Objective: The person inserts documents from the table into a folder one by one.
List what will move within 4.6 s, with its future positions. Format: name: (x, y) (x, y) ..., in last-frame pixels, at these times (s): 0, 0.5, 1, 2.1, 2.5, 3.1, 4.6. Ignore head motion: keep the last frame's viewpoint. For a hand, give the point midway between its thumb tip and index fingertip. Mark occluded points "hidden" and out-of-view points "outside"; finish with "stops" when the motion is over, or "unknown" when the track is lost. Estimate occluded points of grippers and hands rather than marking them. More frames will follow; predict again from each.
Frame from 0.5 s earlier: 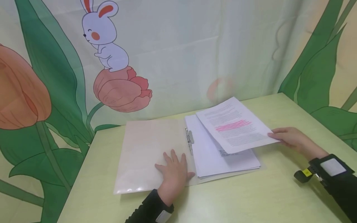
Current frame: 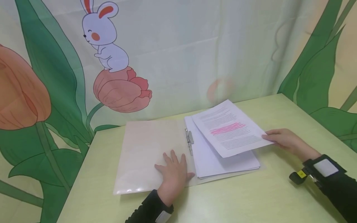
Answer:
printed sheet with pink highlighting: (229, 128) (224, 131) (222, 137) (218, 141) (218, 141) (216, 142) (216, 142)
right hand: (261, 135) (255, 136) (252, 139) (245, 151) (244, 151) (223, 126) (186, 128)

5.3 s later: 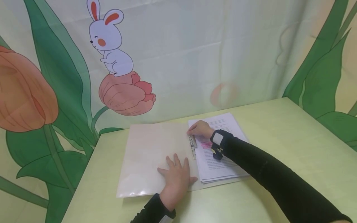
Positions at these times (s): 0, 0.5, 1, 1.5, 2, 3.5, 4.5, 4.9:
right hand: (188, 132) (187, 131) (186, 130) (186, 131) (188, 136) (190, 146) (192, 153) (193, 155)

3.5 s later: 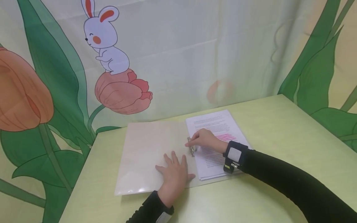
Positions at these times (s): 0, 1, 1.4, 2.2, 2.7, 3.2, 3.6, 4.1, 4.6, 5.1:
right hand: (188, 144) (190, 150) (191, 152) (193, 153) (192, 153) (193, 153) (195, 153) (206, 152) (226, 146) (236, 141)

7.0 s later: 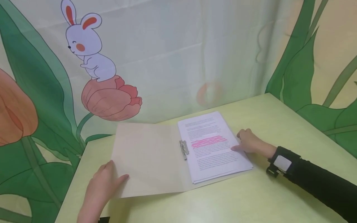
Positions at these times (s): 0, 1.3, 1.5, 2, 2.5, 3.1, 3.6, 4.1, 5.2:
beige folder with metal clip: (178, 154) (183, 150) (189, 149) (201, 139) (208, 140) (207, 144) (207, 146) (206, 147) (200, 138)
left hand: (120, 167) (138, 129) (163, 130) (190, 139) (202, 145) (207, 151) (207, 153) (201, 158) (193, 148)
right hand: (233, 142) (233, 142) (233, 141) (231, 142) (233, 141) (232, 137) (220, 146) (219, 148) (213, 139)

